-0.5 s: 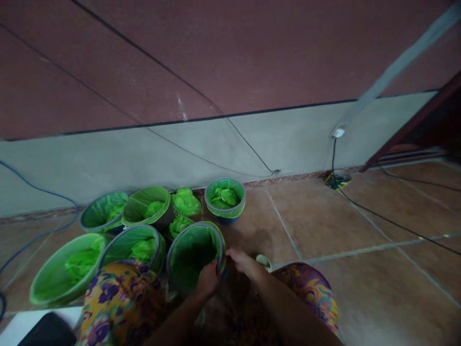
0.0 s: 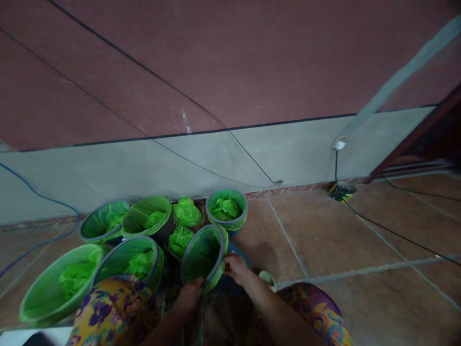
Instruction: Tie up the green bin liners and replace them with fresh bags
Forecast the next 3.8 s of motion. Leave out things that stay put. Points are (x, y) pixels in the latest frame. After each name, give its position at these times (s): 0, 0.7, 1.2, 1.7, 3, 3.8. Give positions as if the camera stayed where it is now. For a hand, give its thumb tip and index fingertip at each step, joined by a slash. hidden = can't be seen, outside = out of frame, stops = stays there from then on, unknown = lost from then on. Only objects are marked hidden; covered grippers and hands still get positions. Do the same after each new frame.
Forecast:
blue bin with grey rim and empty green liner: (211, 260) (209, 267) (213, 269) (213, 272) (207, 271) (207, 272)
left hand: (201, 291)/(207, 286) (215, 275)/(220, 269) (211, 289)/(218, 281) (202, 299)/(212, 290) (217, 275)/(216, 277) (217, 277)/(217, 280)

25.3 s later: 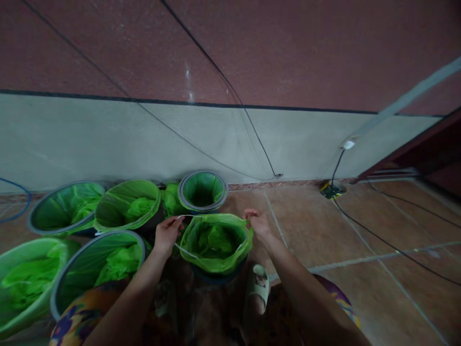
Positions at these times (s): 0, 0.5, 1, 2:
filled green drawstring bin liner: (215, 241) (218, 244) (214, 240) (224, 247)
left hand: (185, 217)/(185, 220) (192, 237)/(190, 241) (180, 234)/(177, 232) (204, 245)/(207, 250)

